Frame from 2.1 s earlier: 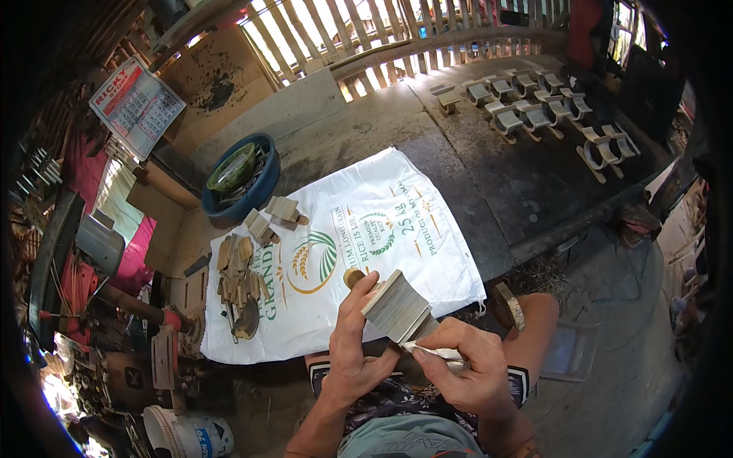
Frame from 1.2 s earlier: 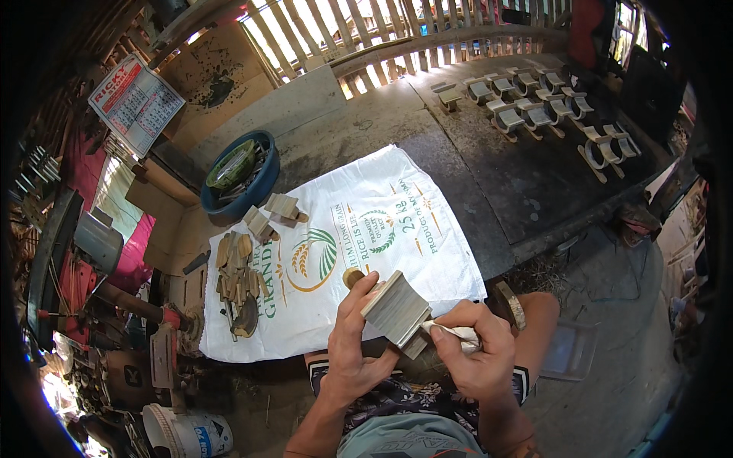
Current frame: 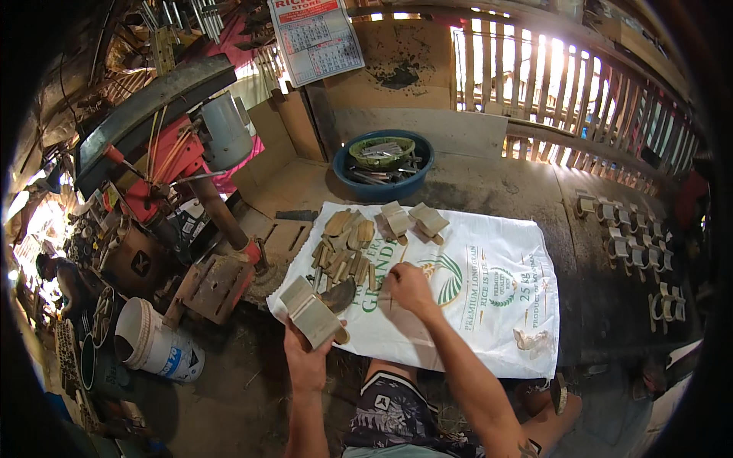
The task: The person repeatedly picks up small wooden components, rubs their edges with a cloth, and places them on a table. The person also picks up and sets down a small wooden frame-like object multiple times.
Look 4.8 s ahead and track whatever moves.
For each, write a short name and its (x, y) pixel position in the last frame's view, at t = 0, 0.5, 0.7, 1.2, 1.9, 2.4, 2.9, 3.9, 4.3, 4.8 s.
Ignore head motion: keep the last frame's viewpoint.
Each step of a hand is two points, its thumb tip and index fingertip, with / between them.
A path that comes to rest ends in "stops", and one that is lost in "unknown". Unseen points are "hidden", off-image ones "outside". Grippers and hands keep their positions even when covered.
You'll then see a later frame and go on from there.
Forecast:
curved bamboo holder with ring base: (310, 313) (384, 331) (433, 327) (510, 347) (524, 358) (521, 358) (511, 341) (530, 329) (537, 354) (537, 352)
short flat bamboo stick: hidden (450, 303) (519, 337) (554, 369) (543, 357) (540, 356) (526, 334) (530, 314) (553, 353) (554, 353)
left hand: (332, 333)/(310, 300) (386, 351)/(384, 340) (433, 344)/(435, 330) (490, 359)/(504, 332) (503, 366)/(524, 342) (499, 365)/(522, 340) (500, 354)/(501, 333) (513, 344)/(516, 329) (512, 368)/(536, 346) (511, 371)/(537, 347)
right hand: (388, 275)/(391, 275) (448, 318)/(448, 315) (512, 347)/(511, 329) (554, 375)/(556, 355) (541, 370)/(546, 349) (538, 367)/(544, 346) (558, 358)/(562, 344) (513, 375)/(533, 355) (551, 368)/(555, 357) (550, 367)/(554, 357)

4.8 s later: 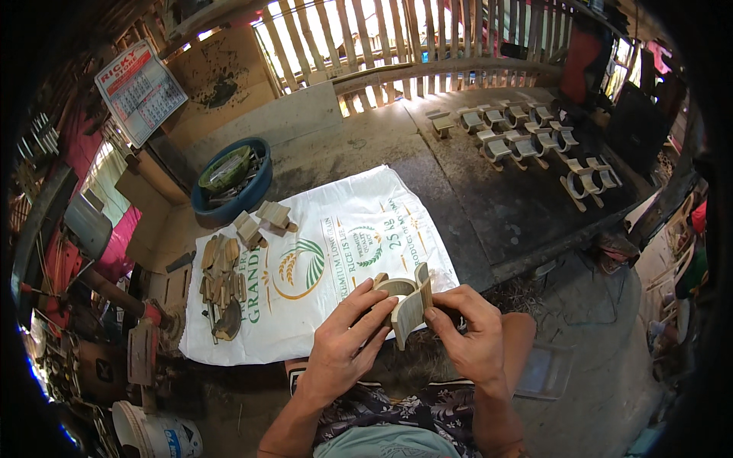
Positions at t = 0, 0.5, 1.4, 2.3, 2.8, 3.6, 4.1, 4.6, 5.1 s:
curved bamboo holder with ring base: (404, 302) (398, 302) (352, 304) (291, 326) (392, 290) (466, 154) stops
small white plastic glue bag: (430, 282) (430, 282) (430, 282) (430, 282) (430, 282) (430, 282) (430, 282) (430, 282) (393, 294)
short flat bamboo stick: (427, 295) (420, 293) (349, 278) (290, 290) (384, 273) (463, 148) stops
left hand: (386, 331)/(396, 299) (383, 329)/(388, 301) (343, 320)/(342, 305) (296, 324)/(324, 318) (363, 302)/(373, 290) (381, 305)/(380, 293) (385, 309)/(384, 295) (391, 306)/(391, 291) (267, 245)/(264, 242)
right hand: (432, 312)/(431, 299) (425, 310)/(427, 297) (423, 302)/(423, 279) (417, 295)/(423, 277) (413, 324)/(417, 295) (462, 176)/(472, 174) (466, 168)/(477, 170) (479, 172)/(486, 171) (421, 304)/(418, 288)

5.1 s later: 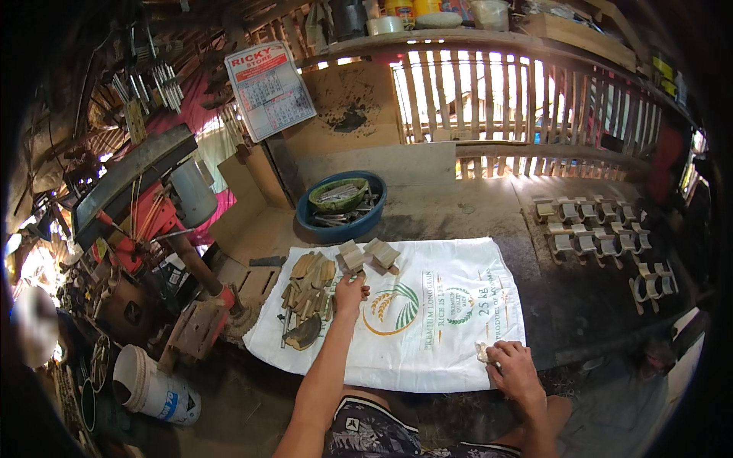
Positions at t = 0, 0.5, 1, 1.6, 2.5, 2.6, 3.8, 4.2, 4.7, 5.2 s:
curved bamboo holder with ring base: (350, 258) (353, 264) (356, 264) (384, 321) (500, 366) (500, 366) (489, 371) (490, 365) (501, 364) (498, 365)
small white plastic glue bag: (486, 353) (510, 336) (505, 359) (530, 366) (540, 385) (541, 385) (532, 372) (540, 383) (527, 388) (530, 387)
left hand: (361, 276)/(357, 272) (363, 283)/(355, 275) (360, 280)/(361, 279) (373, 340)/(368, 326) (457, 381)/(473, 354) (459, 382)/(475, 355) (476, 398)/(472, 351) (471, 395)/(467, 345) (477, 397)/(480, 348) (475, 395)/(475, 351)
right hand: (487, 369)/(489, 354) (517, 335)/(514, 323) (511, 353)/(506, 345) (520, 355)/(510, 354) (512, 386)/(517, 374) (511, 387)/(515, 374) (511, 374)/(514, 362) (508, 389)/(515, 375) (490, 392)/(497, 382) (494, 388)/(500, 380)

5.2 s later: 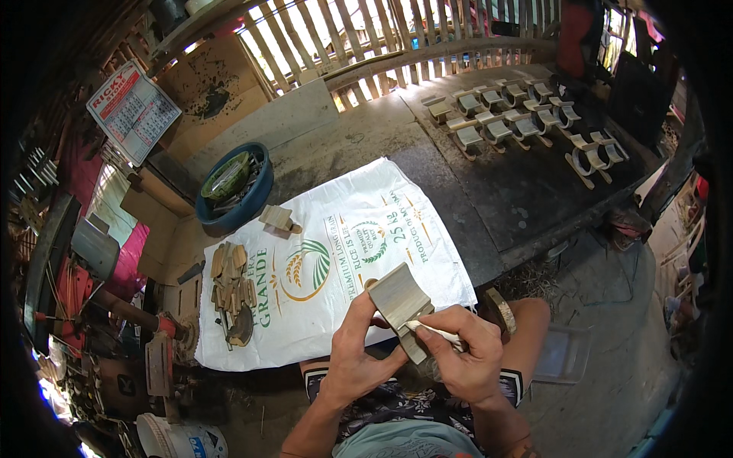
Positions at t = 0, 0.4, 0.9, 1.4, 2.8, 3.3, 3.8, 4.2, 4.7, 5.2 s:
curved bamboo holder with ring base: (402, 308) (404, 314) (405, 316) (403, 315) (401, 312) (400, 314) (293, 321) (265, 334) (231, 365) (254, 352)
small white plastic glue bag: (441, 335) (452, 327) (462, 321) (461, 322) (451, 333) (458, 324) (454, 288) (451, 267) stops
left hand: (412, 339)/(387, 291) (411, 344)/(387, 288) (409, 347)/(386, 291) (401, 341)/(383, 290) (398, 337)/(382, 289) (395, 339)/(380, 291) (311, 340)/(307, 316) (281, 346)/(280, 337) (240, 372)/(235, 366) (265, 365)/(257, 355)
right hand: (420, 331)/(423, 321) (432, 322)/(434, 313) (441, 315)/(445, 307) (441, 316)/(445, 309) (428, 328)/(433, 324) (438, 316)/(442, 314) (419, 257)/(426, 247) (304, 287)/(300, 281) (273, 294)/(260, 288) (314, 299)/(316, 292)

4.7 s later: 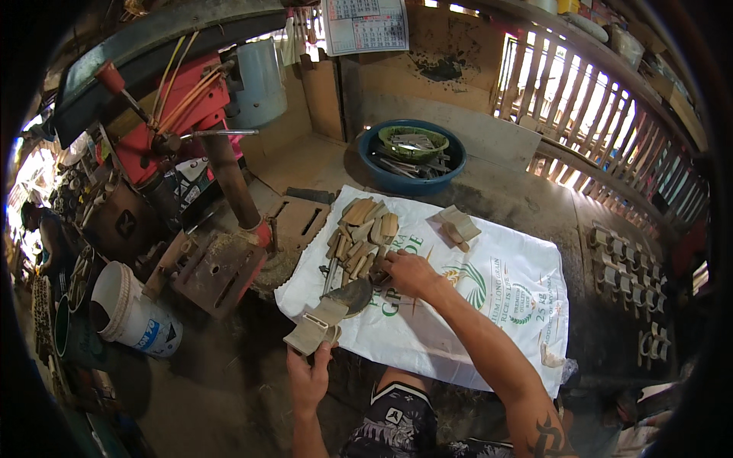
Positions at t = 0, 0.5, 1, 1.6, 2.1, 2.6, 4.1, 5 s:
curved bamboo holder with ring base: (316, 326) (363, 333) (488, 342) (507, 345) (516, 350) (518, 356) (540, 379) (540, 352)
short flat bamboo stick: hidden (428, 305) (518, 349) (533, 360) (561, 381) (559, 384) (556, 377) (546, 331)
short brown bamboo stick: hidden hidden hidden (545, 346) (563, 348) stops
left hand: (326, 342)/(318, 329) (369, 354)/(363, 338) (478, 362)/(479, 344) (492, 363)/(499, 340) (501, 367)/(509, 343) (503, 373)/(512, 345) (520, 385)/(543, 363) (531, 345)/(535, 350)
right hand: (391, 281)/(380, 265) (440, 316)/(441, 311) (519, 356)/(523, 355) (530, 372)/(536, 361) (555, 388)/(557, 372) (562, 391)/(560, 370) (554, 390)/(562, 371) (550, 381)/(540, 364)

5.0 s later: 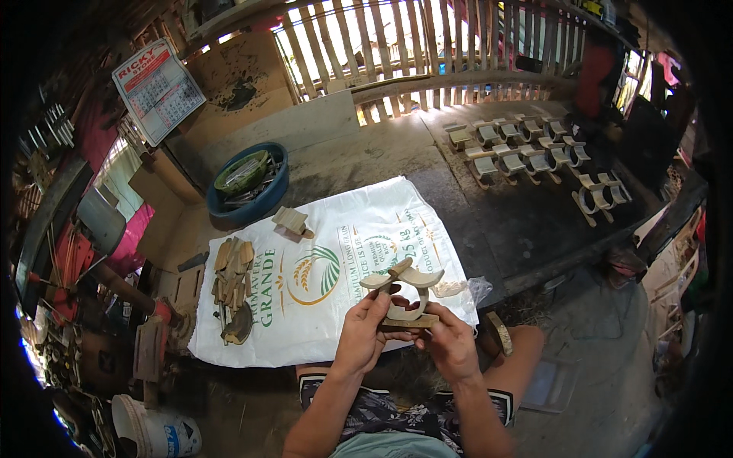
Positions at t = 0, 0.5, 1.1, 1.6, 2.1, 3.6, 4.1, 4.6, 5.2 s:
curved bamboo holder with ring base: (402, 294) (414, 282) (412, 309) (413, 310) (413, 310) (405, 292) (386, 302) (387, 302) (444, 265)
short flat bamboo stick: (395, 271) (408, 260) (433, 300) (441, 305) (440, 304) (400, 271) (381, 278) (384, 279) (445, 257)
left hand: (379, 294)/(400, 294) (401, 303)/(410, 292) (391, 330)/(397, 302) (396, 338)/(408, 308) (399, 336)/(408, 307) (394, 315)/(386, 293) (345, 302)/(401, 295) (349, 305)/(398, 294) (451, 294)/(420, 254)
right hand: (432, 318)/(418, 304) (399, 330)/(417, 298) (452, 318)/(454, 300) (443, 317)/(446, 302) (442, 317)/(444, 302) (422, 322)/(425, 297) (383, 355)/(390, 329) (392, 350)/(395, 328) (453, 297)/(464, 279)

